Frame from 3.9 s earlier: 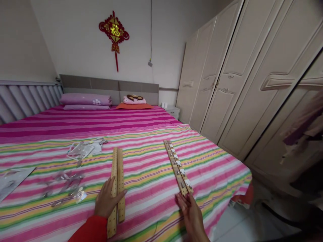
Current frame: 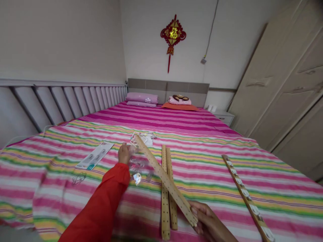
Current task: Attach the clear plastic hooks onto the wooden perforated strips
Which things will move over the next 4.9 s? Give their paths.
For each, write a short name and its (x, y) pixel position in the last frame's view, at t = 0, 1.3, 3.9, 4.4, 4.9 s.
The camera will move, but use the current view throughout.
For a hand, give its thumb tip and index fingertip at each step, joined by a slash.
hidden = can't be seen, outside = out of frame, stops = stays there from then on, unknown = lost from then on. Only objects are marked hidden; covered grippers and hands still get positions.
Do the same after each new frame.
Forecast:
wooden perforated strip: (165, 178) (176, 185) stops
wooden perforated strip: (244, 194) (248, 197) (159, 177) (163, 183) (189, 176)
right hand: (191, 208)/(184, 207) outside (181, 201)/(173, 198) (189, 214)/(179, 207) (213, 226)/(208, 221)

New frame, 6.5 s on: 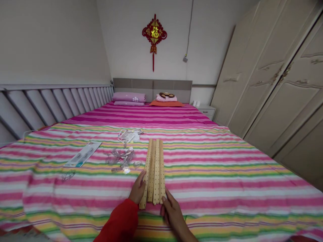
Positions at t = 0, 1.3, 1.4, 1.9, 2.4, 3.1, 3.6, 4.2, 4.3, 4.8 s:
clear plastic adhesive hook: hidden hidden hidden hidden hidden hidden hidden (149, 164) (152, 168) (159, 181)
left hand: (147, 180)/(147, 172) (142, 223)/(143, 200) (135, 213)/(144, 199) (121, 165)/(133, 184) (136, 164)/(137, 175) (138, 161)/(138, 159) (137, 164)/(140, 159) (148, 164)/(149, 156) (151, 168)/(151, 159) (159, 181)/(157, 174)
right hand: (164, 195)/(163, 187) (172, 220)/(166, 229) (180, 214)/(170, 222) (194, 165)/(185, 186) (183, 173)/(180, 194) (182, 178)/(180, 198) (182, 176)/(180, 197) (170, 176)/(168, 194) (167, 179)/(166, 191) (164, 189)/(166, 183)

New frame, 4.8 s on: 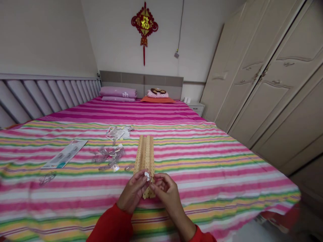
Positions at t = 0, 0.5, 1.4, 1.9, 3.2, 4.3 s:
clear plastic adhesive hook: (147, 177) (153, 183) (152, 187) (156, 186) (154, 189) (153, 189)
left hand: (147, 177)/(146, 169) (153, 179)/(153, 177) (155, 182)/(152, 179) (152, 184)/(151, 181) (149, 196)/(151, 188) (148, 193)/(150, 189)
right hand: (152, 184)/(155, 177) (153, 187)/(155, 183) (154, 185)/(153, 188) (156, 188)/(159, 188) (155, 184)/(159, 191) (155, 187)/(156, 188)

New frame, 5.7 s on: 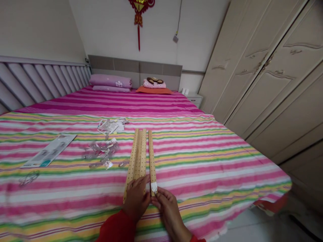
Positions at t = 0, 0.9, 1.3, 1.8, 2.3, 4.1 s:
left hand: (145, 192)/(151, 176) (150, 190)/(155, 186) (151, 188)/(154, 184) (150, 188)/(154, 185) (150, 194)/(155, 183) (100, 143)/(100, 143)
right hand: (156, 192)/(154, 188) (158, 190)/(155, 183) (157, 189)/(155, 182) (159, 188)/(155, 182) (160, 198)/(154, 182) (164, 186)/(161, 178)

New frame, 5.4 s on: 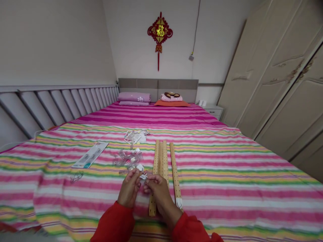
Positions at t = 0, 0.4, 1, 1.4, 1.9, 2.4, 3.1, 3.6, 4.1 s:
clear plastic adhesive hook: (143, 177) (146, 183) (162, 184) (181, 183) (180, 187) (179, 185) (180, 183) (183, 183) (179, 184)
clear plastic adhesive hook: (141, 169) (143, 174) (145, 179) (149, 177) stops
left hand: (141, 169)/(139, 169) (144, 174)/(142, 172) (145, 178)/(143, 179) (151, 179)/(147, 180) (161, 182)/(159, 180) (181, 188)/(178, 183) (183, 187)/(179, 181) (180, 188)/(183, 182) (179, 187)/(178, 181)
right hand: (144, 179)/(147, 179) (151, 185)/(149, 186) (166, 184)/(166, 183) (183, 181)/(183, 181) (183, 182)/(184, 182) (182, 183)/(183, 183) (182, 185)/(181, 185) (183, 185)/(184, 183) (181, 189)/(182, 181)

